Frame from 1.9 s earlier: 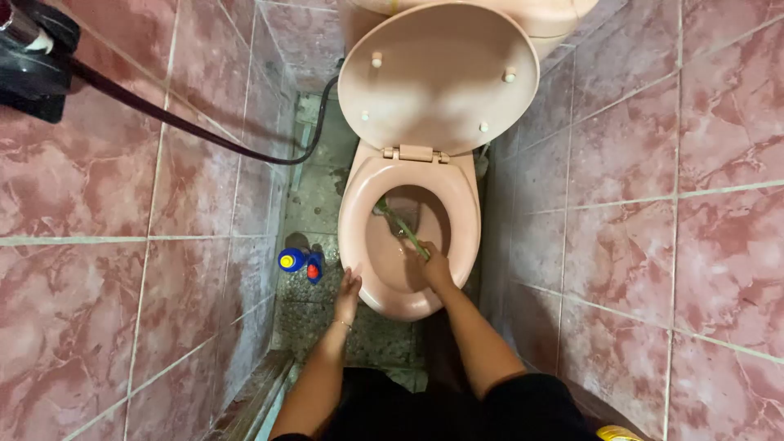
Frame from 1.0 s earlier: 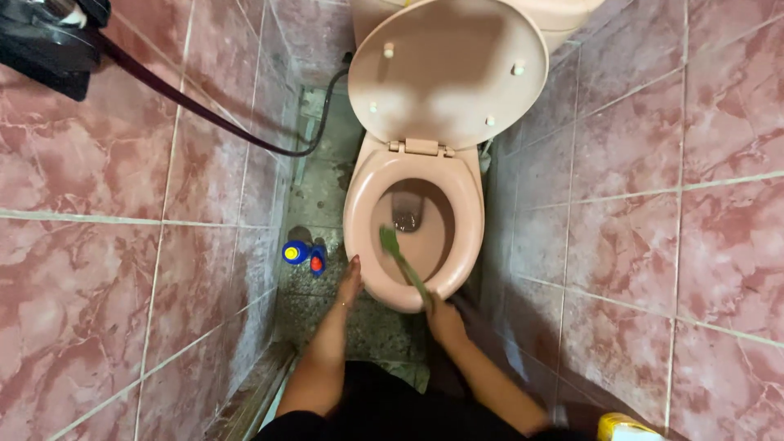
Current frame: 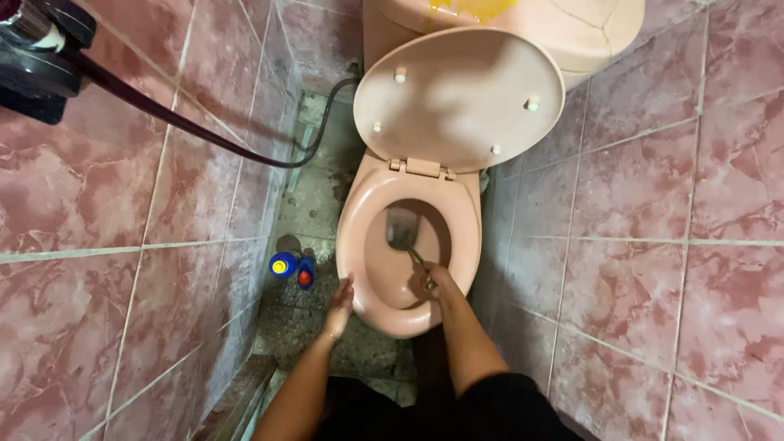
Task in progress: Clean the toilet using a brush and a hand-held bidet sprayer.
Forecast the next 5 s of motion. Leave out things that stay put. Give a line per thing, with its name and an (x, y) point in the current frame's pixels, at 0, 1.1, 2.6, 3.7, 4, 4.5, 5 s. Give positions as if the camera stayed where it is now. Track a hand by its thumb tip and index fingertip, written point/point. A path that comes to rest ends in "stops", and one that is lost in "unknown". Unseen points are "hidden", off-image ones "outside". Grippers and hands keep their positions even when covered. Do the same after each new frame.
green toilet brush: (414, 256) (401, 289) (413, 267) (408, 240) (414, 299) (419, 211) (395, 222)
left hand: (354, 282)/(353, 270) (350, 284)/(355, 283) (352, 284)/(364, 286) (361, 292)/(361, 288) (355, 288)/(357, 285) (364, 289)/(362, 284) (366, 289)/(364, 285)
right hand: (424, 261)/(417, 266) (427, 318)/(429, 300) (437, 294)/(440, 283) (415, 270)/(418, 258) (444, 326)/(444, 313) (437, 265)/(439, 250) (431, 274)/(428, 257)

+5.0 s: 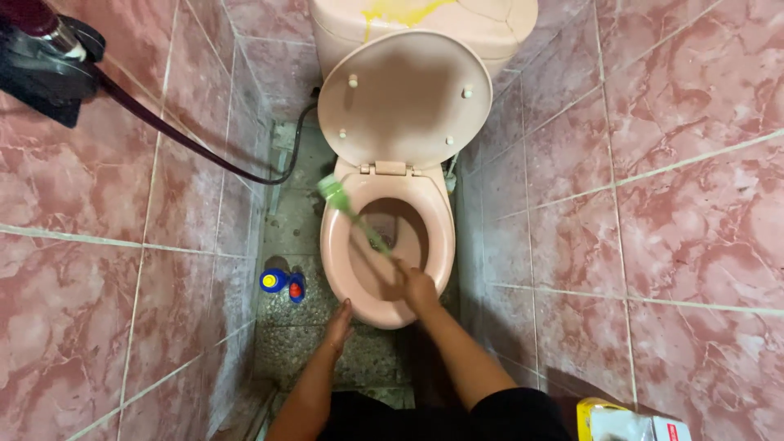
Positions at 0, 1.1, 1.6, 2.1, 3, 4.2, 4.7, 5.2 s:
green toilet brush: (365, 228) (396, 221) (366, 273) (374, 271) (355, 258) hidden hidden (356, 236)
left hand: (347, 296)/(347, 295) (345, 294)/(346, 293) (342, 292)/(345, 292) (372, 308)/(370, 301) (360, 273)/(362, 283) unknown
right hand: (405, 271)/(401, 256) (409, 271)/(411, 256) (397, 323)/(396, 304) (383, 300)/(384, 286) (390, 245)/(381, 231) outside outside outside

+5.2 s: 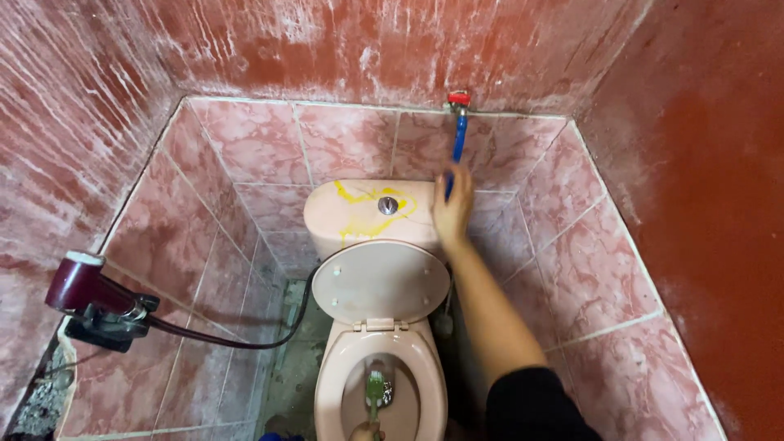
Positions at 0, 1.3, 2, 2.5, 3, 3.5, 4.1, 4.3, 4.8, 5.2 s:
green toilet brush: (372, 405) outside (407, 414) (406, 410) (407, 439) outside outside outside outside outside
maroon bidet sprayer with hose: (93, 289) (93, 289) (93, 289) (93, 289) (93, 289) (165, 266) (143, 279) (223, 302) outside outside
left hand: (380, 414)/(385, 419) outside outside (194, 415)/(177, 401) (182, 378)/(160, 363) (143, 292)/(148, 277) (121, 298)/(124, 265) (205, 332)/(215, 299) outside outside
right hand: (441, 178)/(450, 164) outside (417, 427)/(421, 422) (421, 425)/(418, 416) outside outside outside outside outside outside

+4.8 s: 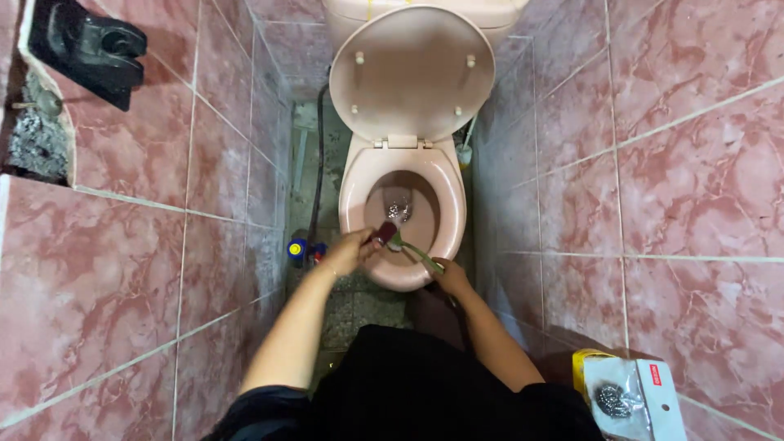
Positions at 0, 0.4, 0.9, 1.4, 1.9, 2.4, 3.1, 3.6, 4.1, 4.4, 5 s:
green toilet brush: (416, 252) (425, 241) (402, 210) (399, 285) (412, 252) (414, 242) (397, 225) (406, 223) (392, 228) (404, 258) (429, 216)
maroon bidet sprayer with hose: (382, 235) (364, 233) (358, 232) (356, 237) (372, 244) (376, 257) (382, 258) (386, 257) (384, 256) stops
left hand: (378, 242)/(379, 236) (368, 241)/(362, 240) (360, 235)/(359, 244) (358, 243)/(357, 251) (373, 249)/(367, 251) (387, 264)/(371, 268) (389, 267)/(374, 268) (391, 267)/(378, 268) (392, 264)/(379, 264) stops
right hand: (430, 271)/(433, 256) (441, 271)/(446, 255) (418, 246)/(422, 232) (424, 304)/(422, 291) (431, 268)/(433, 260) (431, 256)/(433, 249) (420, 243)/(416, 236) (424, 244)/(426, 237) (415, 248)/(418, 241) (425, 270)/(424, 261) (446, 233)/(448, 232)

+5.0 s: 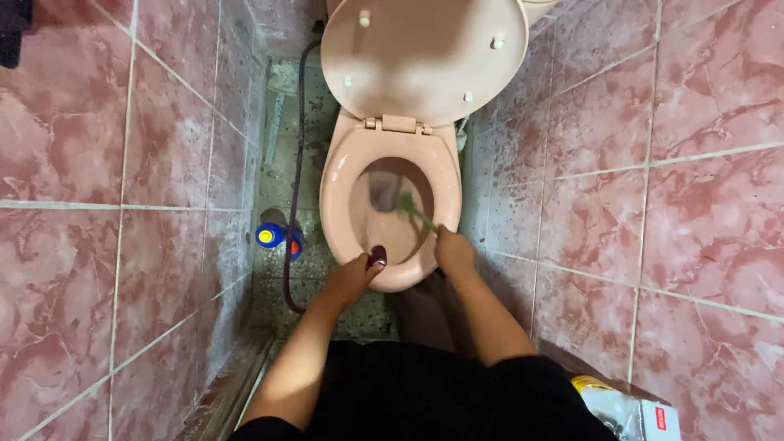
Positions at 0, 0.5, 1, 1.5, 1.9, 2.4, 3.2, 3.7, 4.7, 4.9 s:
green toilet brush: (421, 217) (431, 213) (428, 229) (401, 243) (401, 232) (385, 245) (376, 223) (376, 228) (393, 257) (377, 217)
maroon bidet sprayer with hose: (376, 257) (386, 263) (376, 256) (370, 251) (366, 255) (359, 246) (355, 242) (357, 240) (360, 254) (360, 255)
left hand: (382, 265)/(368, 265) (388, 271)/(378, 267) (374, 267)/(377, 271) (371, 259)/(368, 259) (366, 265)/(361, 260) (359, 256)/(356, 250) (357, 248)/(355, 247) (359, 246)/(355, 246) (361, 263)/(356, 261) (360, 264)/(355, 261)
right hand: (439, 237)/(440, 235) (442, 243)/(441, 237) (435, 252)/(439, 256) (419, 271)/(416, 258) (422, 254)/(420, 246) (412, 267)/(407, 256) (388, 252)/(392, 241) (389, 248)/(390, 234) (411, 277)/(413, 263) (391, 246)/(394, 236)

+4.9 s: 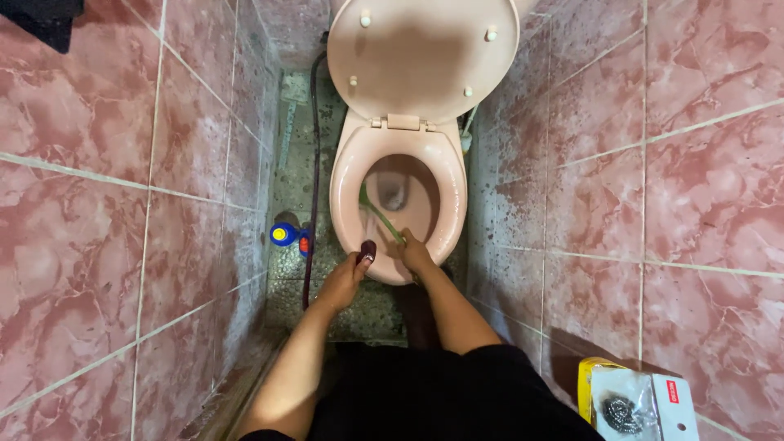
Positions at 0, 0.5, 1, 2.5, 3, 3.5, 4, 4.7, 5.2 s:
green toilet brush: (383, 218) (392, 256) (397, 245) (425, 224) (399, 241) (372, 243) (340, 259) (324, 263) (317, 269)
maroon bidet sprayer with hose: (366, 252) (360, 247) (361, 252) (368, 258) (370, 290) (361, 336) (340, 332) (314, 327) (300, 328)
pink toilet seat: (399, 205) (399, 205) (399, 205) (399, 205) (399, 205) (399, 205) (401, 206) (419, 178) (431, 75)
left hand: (367, 261)/(362, 260) (361, 257)/(358, 253) (361, 257)/(359, 253) (369, 264)/(366, 262) (383, 304)/(374, 288) (370, 345)/(374, 334) (351, 333)/(357, 322) (326, 327)/(333, 315) (320, 321)/(323, 312)
right hand: (397, 247)/(400, 236) (413, 276)/(413, 266) (417, 263)/(417, 256) (435, 248)/(433, 239) (408, 268)/(400, 269) (381, 286)/(367, 285) (431, 264)/(446, 257) (498, 212)/(489, 209) (538, 36)/(524, 50)

